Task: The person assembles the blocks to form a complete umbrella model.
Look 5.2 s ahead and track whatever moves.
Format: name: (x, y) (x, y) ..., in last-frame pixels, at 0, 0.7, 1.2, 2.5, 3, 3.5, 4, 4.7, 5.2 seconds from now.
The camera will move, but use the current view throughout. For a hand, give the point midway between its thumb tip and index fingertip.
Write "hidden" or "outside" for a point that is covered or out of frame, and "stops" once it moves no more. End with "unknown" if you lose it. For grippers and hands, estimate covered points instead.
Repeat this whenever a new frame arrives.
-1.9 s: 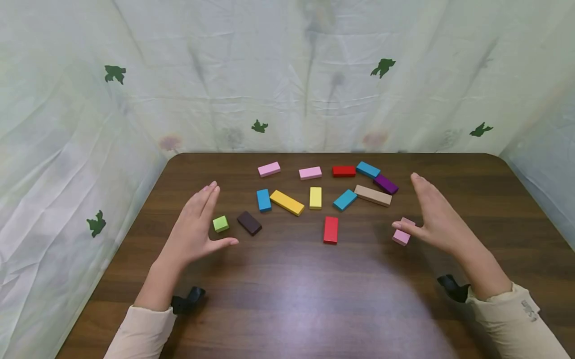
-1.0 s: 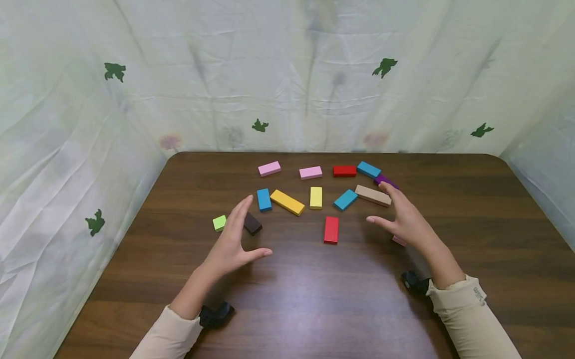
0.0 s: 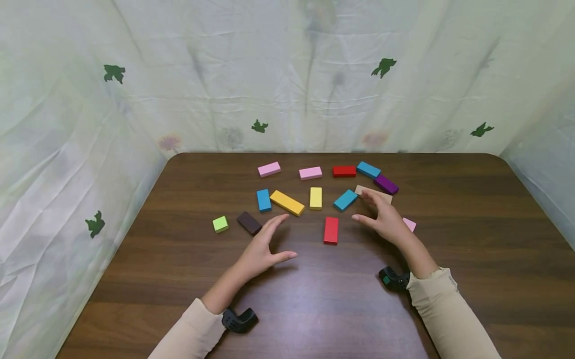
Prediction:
red rectangular block: (331, 230) (331, 230) (331, 230) (330, 233) (330, 234) (330, 234) (331, 237) (331, 244) (330, 252)
teal blue rectangular block: (345, 199) (345, 199) (345, 199) (339, 203) (334, 207) (331, 210) (330, 214) (329, 219) (328, 225)
left hand: (284, 234) (300, 235) (311, 229) (321, 231) (319, 228) (319, 228) (321, 231) (321, 238) (320, 245)
right hand: (349, 203) (345, 203) (341, 201) (333, 202) (328, 206) (323, 212) (322, 215) (321, 221) (320, 227)

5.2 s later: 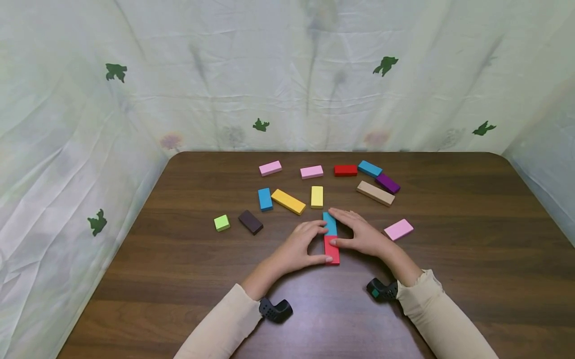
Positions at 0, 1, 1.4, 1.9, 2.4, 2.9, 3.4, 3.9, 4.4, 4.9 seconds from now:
red rectangular block: (332, 250) (330, 262) stops
teal blue rectangular block: (330, 223) (328, 235) stops
left hand: (322, 244) (321, 255) (321, 255) (321, 255) (321, 255) (309, 233) (301, 212) (304, 200) (308, 195) (310, 196)
right hand: (322, 226) (319, 236) (319, 236) (320, 241) unknown

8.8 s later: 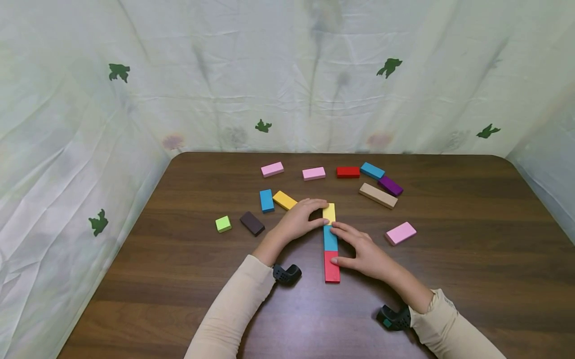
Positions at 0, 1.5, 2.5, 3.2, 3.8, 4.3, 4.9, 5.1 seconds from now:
long orange-yellow block: (287, 201) (291, 205) (293, 208) (295, 203) (305, 195) (310, 195) stops
left hand: (320, 213) (293, 206) (291, 209) (290, 203) (299, 194) (303, 194) (305, 197) (306, 198)

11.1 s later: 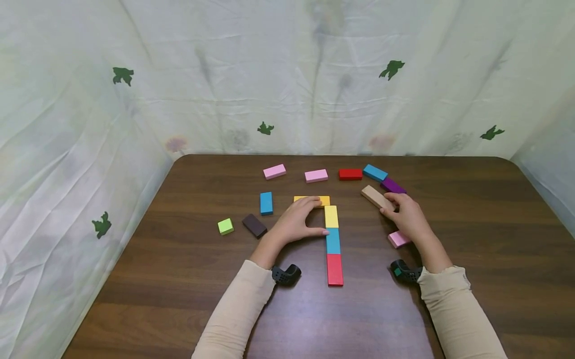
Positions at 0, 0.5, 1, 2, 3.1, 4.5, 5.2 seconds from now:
long tan wooden block: (378, 198) (375, 196) (365, 193) (349, 199) stops
right hand: (375, 202) (373, 198) (364, 195) (346, 198) stops

